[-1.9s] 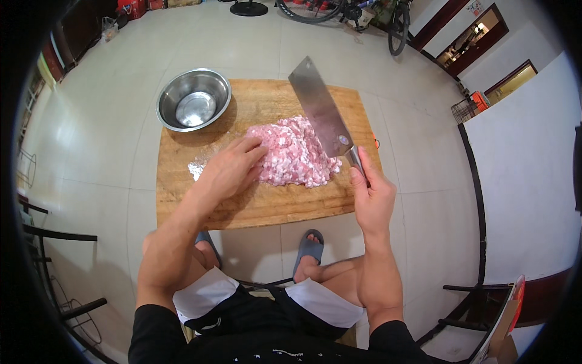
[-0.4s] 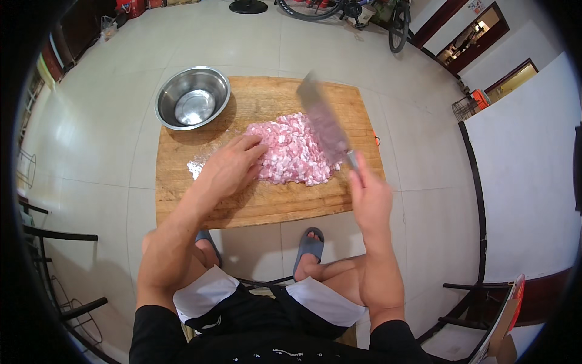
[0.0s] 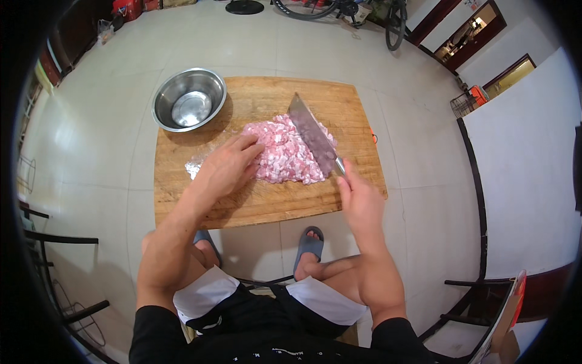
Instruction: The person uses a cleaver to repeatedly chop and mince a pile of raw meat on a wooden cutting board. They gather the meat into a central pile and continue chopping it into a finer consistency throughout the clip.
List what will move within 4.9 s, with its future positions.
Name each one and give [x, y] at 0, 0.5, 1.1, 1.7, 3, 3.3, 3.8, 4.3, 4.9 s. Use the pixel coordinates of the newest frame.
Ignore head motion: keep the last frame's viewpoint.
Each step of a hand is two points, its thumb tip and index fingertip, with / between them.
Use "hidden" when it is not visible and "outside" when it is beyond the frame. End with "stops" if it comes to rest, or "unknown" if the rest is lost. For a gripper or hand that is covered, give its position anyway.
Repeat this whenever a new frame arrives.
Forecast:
steel cleaver: [317, 142] [319, 137] [327, 131] [333, 137] [304, 185] [309, 169] [298, 155] [326, 130] [348, 128]
pile of minced raw meat: [286, 150] [286, 150] [286, 150] [286, 150] [295, 146] [290, 141] [295, 140] [287, 147] [287, 147]
left hand: [254, 166]/[261, 146] [254, 165]/[260, 148] [253, 166]/[259, 149] [254, 166]/[261, 148] [272, 179]/[272, 146] [272, 178]/[268, 164] [262, 163]/[255, 152] [255, 147]/[256, 107] [252, 167]/[256, 142]
right hand: [344, 176]/[350, 157] [349, 172]/[354, 154] [350, 179]/[357, 160] [350, 194]/[359, 174] [348, 199]/[339, 186] [350, 169]/[349, 159] [341, 150]/[344, 141] [342, 192]/[342, 179] [357, 183]/[354, 184]

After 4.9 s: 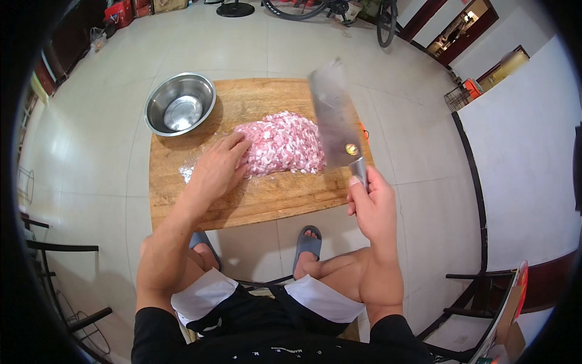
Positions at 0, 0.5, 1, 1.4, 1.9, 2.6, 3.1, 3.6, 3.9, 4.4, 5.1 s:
steel cleaver: [338, 123] [336, 119] [334, 113] [335, 115] [331, 115] [310, 144] [316, 132] [317, 128] [301, 142] [298, 144] [323, 126]
right hand: [350, 179]/[347, 180] [343, 173]/[338, 177] [334, 169]/[336, 174] [341, 165]/[339, 174] [333, 169]/[332, 176] [327, 178]/[331, 182] [333, 170]/[333, 179] [331, 173]/[334, 184] [319, 178]/[324, 184] [320, 177]/[326, 183] [328, 176]/[331, 184]

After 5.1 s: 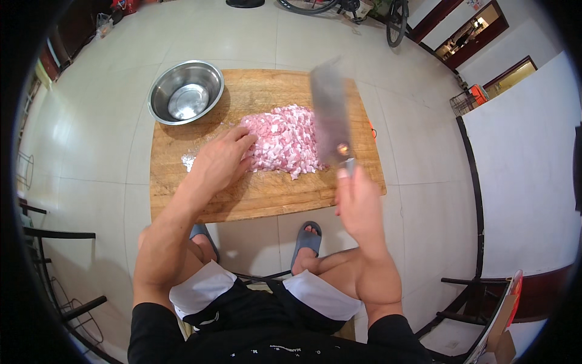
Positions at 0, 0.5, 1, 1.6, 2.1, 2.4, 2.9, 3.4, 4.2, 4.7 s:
steel cleaver: [332, 122] [310, 140] [309, 138] [321, 130] [327, 125] [309, 132] [326, 122] [321, 125] [333, 118] [314, 130]
right hand: [335, 173]/[337, 182] [322, 176]/[328, 188] [321, 174]/[326, 185] [330, 172]/[331, 184] [330, 172]/[331, 185] [322, 171]/[326, 179] [336, 167]/[338, 181] [329, 171]/[334, 183] [338, 165]/[341, 178] [322, 176]/[327, 187]

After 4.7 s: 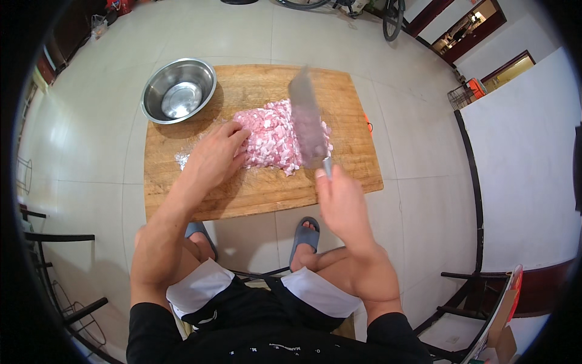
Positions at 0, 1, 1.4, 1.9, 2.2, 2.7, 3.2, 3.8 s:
steel cleaver: [309, 126] [312, 130] [322, 130] [317, 127] [337, 129] [331, 130] [338, 114] [326, 116]
right hand: [318, 172]/[323, 183] [328, 159]/[330, 173] [338, 159]/[344, 175] [337, 158]/[343, 172] [348, 158]/[351, 174] [340, 165]/[346, 177] [351, 159]/[354, 167] [340, 160]/[340, 165]

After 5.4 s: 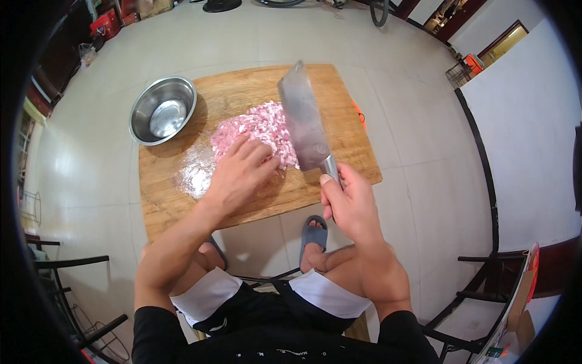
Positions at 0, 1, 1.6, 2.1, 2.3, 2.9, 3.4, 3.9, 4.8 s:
steel cleaver: [306, 126] [295, 123] [309, 97] [290, 122] [283, 124] [275, 129] [276, 131] [273, 136] [316, 105]
left hand: [267, 170]/[272, 161] [239, 163]/[240, 144] [237, 159]/[238, 141] [234, 157]/[238, 137] [234, 161]/[237, 142] [235, 163]/[236, 144] [235, 165]/[238, 143] [233, 165]/[236, 142] [229, 162]/[231, 146]
right hand: [323, 176]/[320, 175] [318, 160]/[321, 171] [316, 156]/[322, 166] [304, 162]/[314, 173] [306, 153]/[314, 168] [296, 172]/[306, 179] [290, 171]/[296, 179] [291, 175]/[297, 187] [312, 172]/[310, 176]

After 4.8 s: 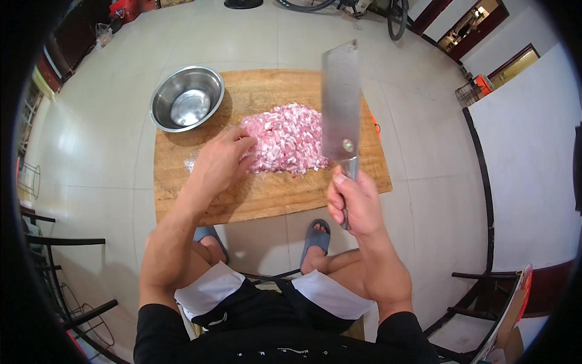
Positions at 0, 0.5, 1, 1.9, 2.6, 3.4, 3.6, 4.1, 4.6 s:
steel cleaver: [342, 114] [339, 109] [339, 108] [352, 104] [299, 140] [329, 118] [297, 140] [298, 137] [316, 127]
right hand: [333, 176]/[330, 178] [330, 169]/[329, 182] [331, 171]/[326, 179] [353, 167]/[341, 177] [310, 175]/[307, 191] [329, 175]/[321, 190] [313, 176]/[307, 193] [318, 174]/[309, 191] [334, 166]/[323, 182]

